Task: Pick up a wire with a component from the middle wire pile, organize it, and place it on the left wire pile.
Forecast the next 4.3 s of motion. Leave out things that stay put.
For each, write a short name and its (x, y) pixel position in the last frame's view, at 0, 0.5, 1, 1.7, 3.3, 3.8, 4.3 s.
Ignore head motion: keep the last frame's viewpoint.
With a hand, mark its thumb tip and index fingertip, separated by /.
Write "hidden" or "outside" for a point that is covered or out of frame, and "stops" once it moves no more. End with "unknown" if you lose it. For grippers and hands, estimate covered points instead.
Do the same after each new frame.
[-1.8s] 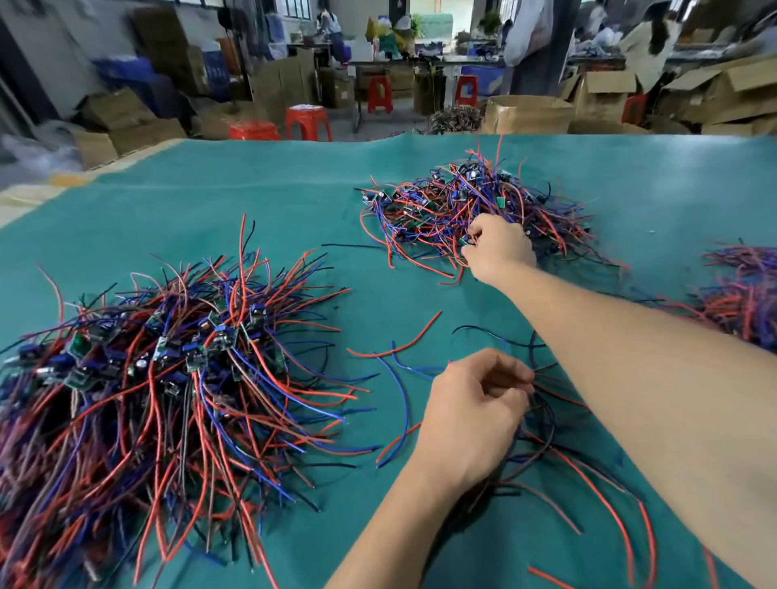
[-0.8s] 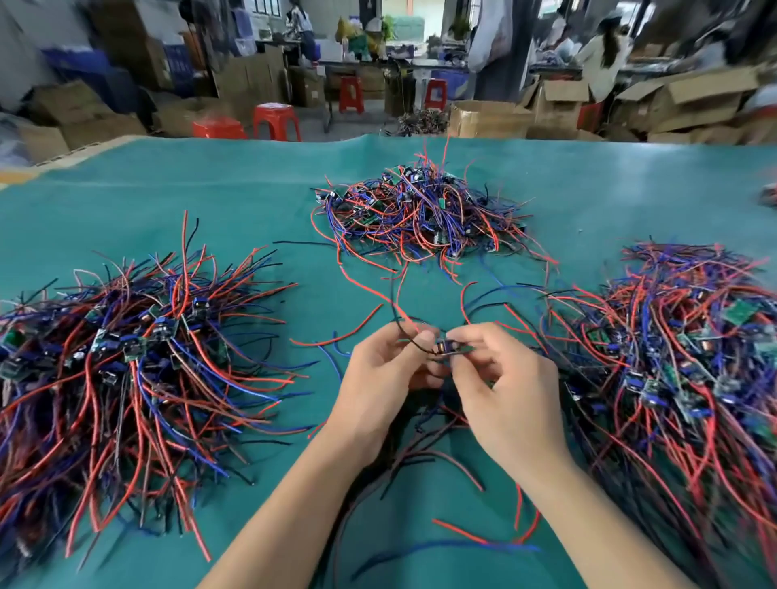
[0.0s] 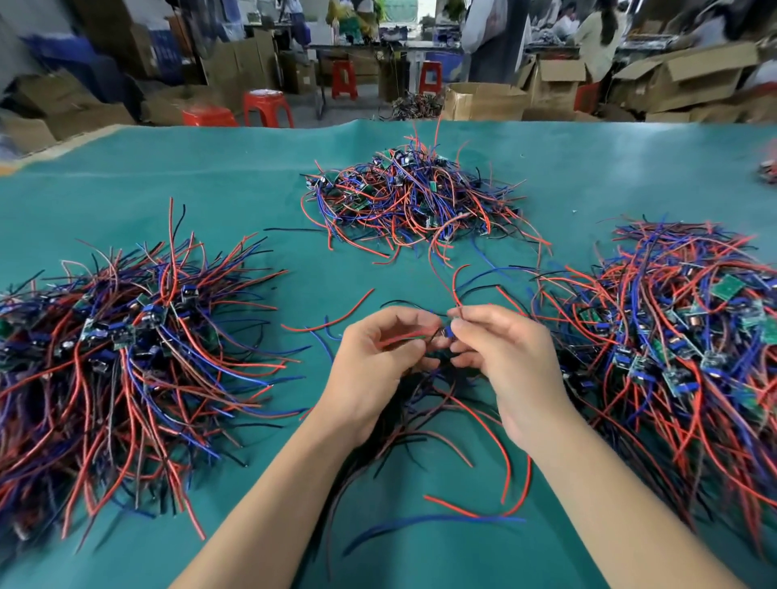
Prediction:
small circuit board with colored wires: (447, 332) (445, 336) (469, 345) (434, 318) hidden hidden hidden
small circuit board with colored wires: hidden hidden hidden hidden hidden (447, 239) (452, 310)
left hand: (425, 345)/(436, 330) (443, 348)/(442, 342) (450, 351)/(447, 360) (422, 329)/(423, 340) (447, 362)/(458, 370) (442, 362)/(456, 368) (427, 325)/(442, 327)
right hand: (453, 328)/(448, 317) (448, 325)/(447, 321) (512, 300)/(510, 301) (459, 308)/(450, 330) (491, 182)/(488, 191) (456, 258)/(447, 248) (469, 325)/(446, 316)

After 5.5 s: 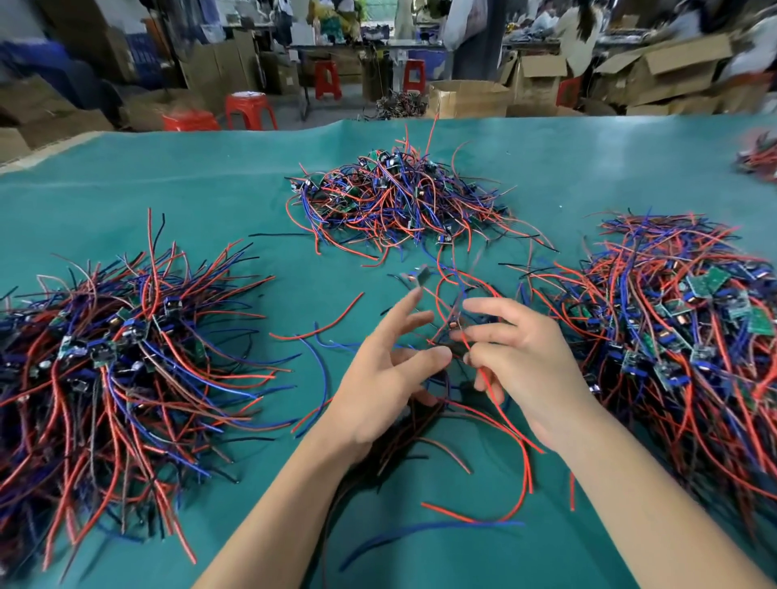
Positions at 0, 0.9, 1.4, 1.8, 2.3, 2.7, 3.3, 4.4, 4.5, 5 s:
small circuit board with colored wires: (461, 345) (503, 289) (523, 293) (439, 335) (439, 345) (451, 341) (457, 355) (439, 338) (444, 338) (524, 293)
left hand: (444, 352)/(425, 287) (441, 346)/(437, 292) (427, 329)/(438, 313) (428, 320)/(458, 330) (432, 332)/(458, 317) (452, 346)/(464, 348) (456, 354)/(457, 392) (447, 342)/(445, 368) (446, 342)/(450, 363) (450, 350)/(461, 382)
right hand: (472, 360)/(459, 307) (512, 294)/(498, 297) (527, 301)/(508, 291) (447, 338)/(441, 349) (439, 350)/(437, 359) (452, 328)/(452, 336) (476, 313)/(475, 325) (442, 333)/(440, 335) (449, 329)/(447, 333) (529, 283)/(533, 291)

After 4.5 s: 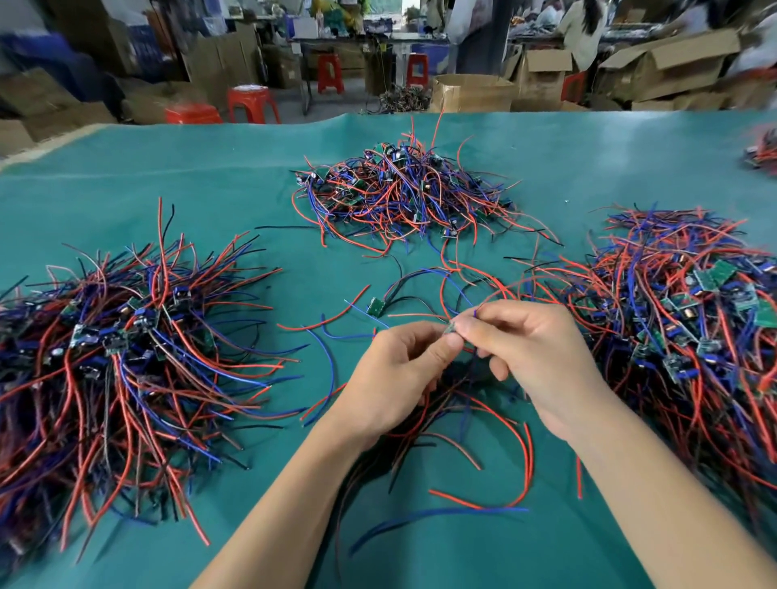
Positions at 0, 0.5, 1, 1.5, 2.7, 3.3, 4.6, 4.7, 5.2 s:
small circuit board with colored wires: (450, 329) (532, 284) (664, 192) (602, 116) hidden hidden hidden hidden hidden
small circuit board with colored wires: hidden hidden (490, 316) (490, 316) (474, 287) (429, 321) (456, 338) (458, 337) (443, 321)
left hand: (453, 333)/(456, 354) (457, 340)/(468, 372) (446, 334)/(458, 362) (440, 330)/(455, 359) (424, 323)/(445, 332) (435, 329)/(436, 328) (456, 339)/(459, 358) (461, 341)/(465, 361) (436, 333)/(441, 347)
right hand: (456, 320)/(454, 324) (536, 275)/(540, 282) (668, 163)/(669, 169) (599, 72)/(598, 98) (465, 292)/(463, 284) (464, 327)/(450, 318) (499, 290)/(501, 304) (533, 277)/(529, 296) (587, 254)/(582, 261)

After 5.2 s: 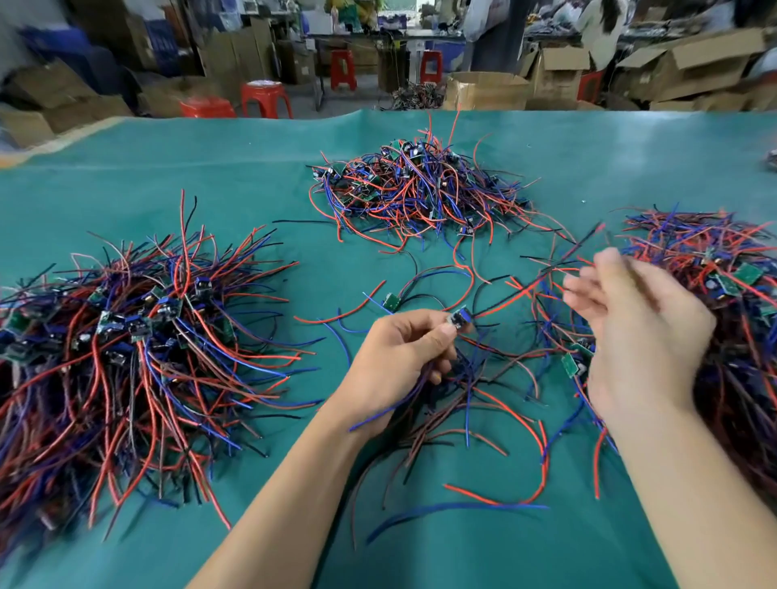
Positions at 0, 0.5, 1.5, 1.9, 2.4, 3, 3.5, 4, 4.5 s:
small circuit board with colored wires: (460, 318) (470, 315) (322, 143) (190, 305) hidden hidden hidden hidden hidden
small circuit board with colored wires: (391, 301) (391, 301) (391, 301) (389, 301) (462, 317) (461, 325) (459, 325) (464, 329) (445, 312)
left hand: (453, 329)/(459, 344) (470, 333)/(469, 361) (456, 359)/(470, 376) (454, 349)/(471, 354) (439, 311)/(455, 328) (468, 333)/(459, 328) (457, 323)/(452, 322) (476, 343)/(472, 344) (447, 312)/(449, 314)
right hand: (609, 254)/(604, 261) (465, 328)/(466, 323) (288, 91)/(323, 148) (383, 314)/(391, 307) (458, 337)/(471, 298) (465, 324)/(468, 325) (473, 332)/(465, 333) (469, 326)/(467, 322) (462, 350)/(464, 331)

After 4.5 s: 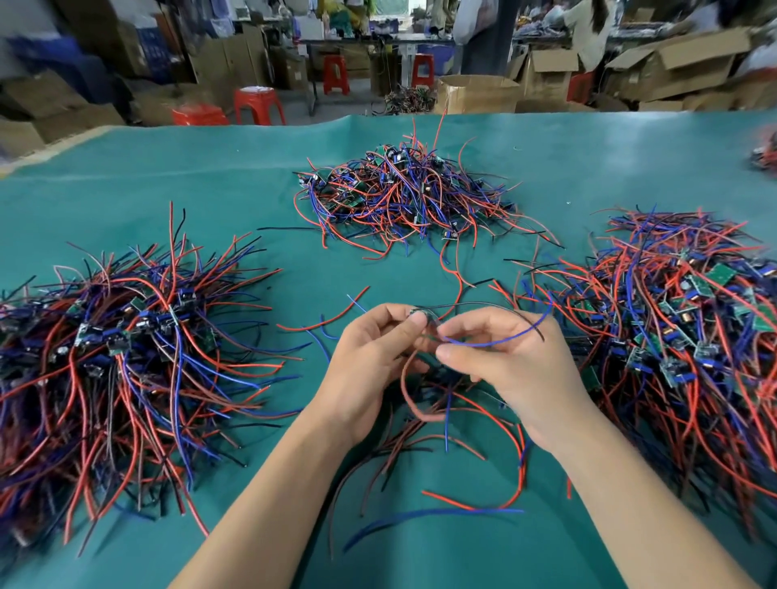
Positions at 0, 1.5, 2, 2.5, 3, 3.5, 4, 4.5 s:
small circuit board with colored wires: (422, 318) (438, 321) (453, 321) (586, 264) hidden hidden hidden hidden
small circuit board with colored wires: hidden hidden hidden hidden hidden (455, 254) (463, 299) (424, 304)
left hand: (424, 318)/(428, 320) (446, 337)/(443, 357) (449, 344)/(452, 369) (456, 356)/(464, 372) (452, 350)/(460, 338) (452, 354)/(461, 354) (419, 316)/(433, 312) (425, 326)/(433, 332)
right hand: (439, 356)/(442, 336) (623, 282)/(601, 285) (443, 329)/(444, 334) (574, 261)/(573, 271) outside (431, 260)/(466, 258) (449, 285)/(456, 312) (428, 346)/(452, 378)

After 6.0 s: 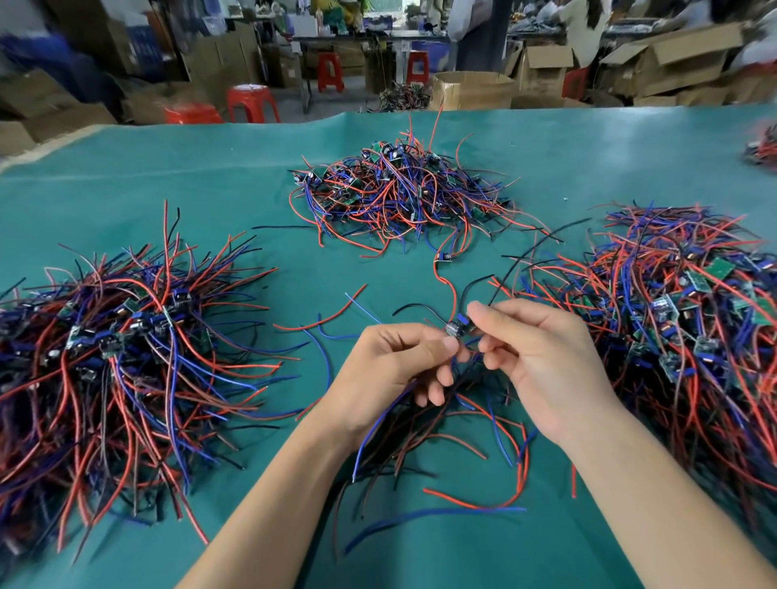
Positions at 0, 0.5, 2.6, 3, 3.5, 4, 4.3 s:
small circuit board with colored wires: (443, 256) (443, 256) (443, 256) (428, 261) (400, 338) (443, 340) (448, 331)
right hand: (471, 310)/(475, 321) (637, 251)/(634, 263) unknown

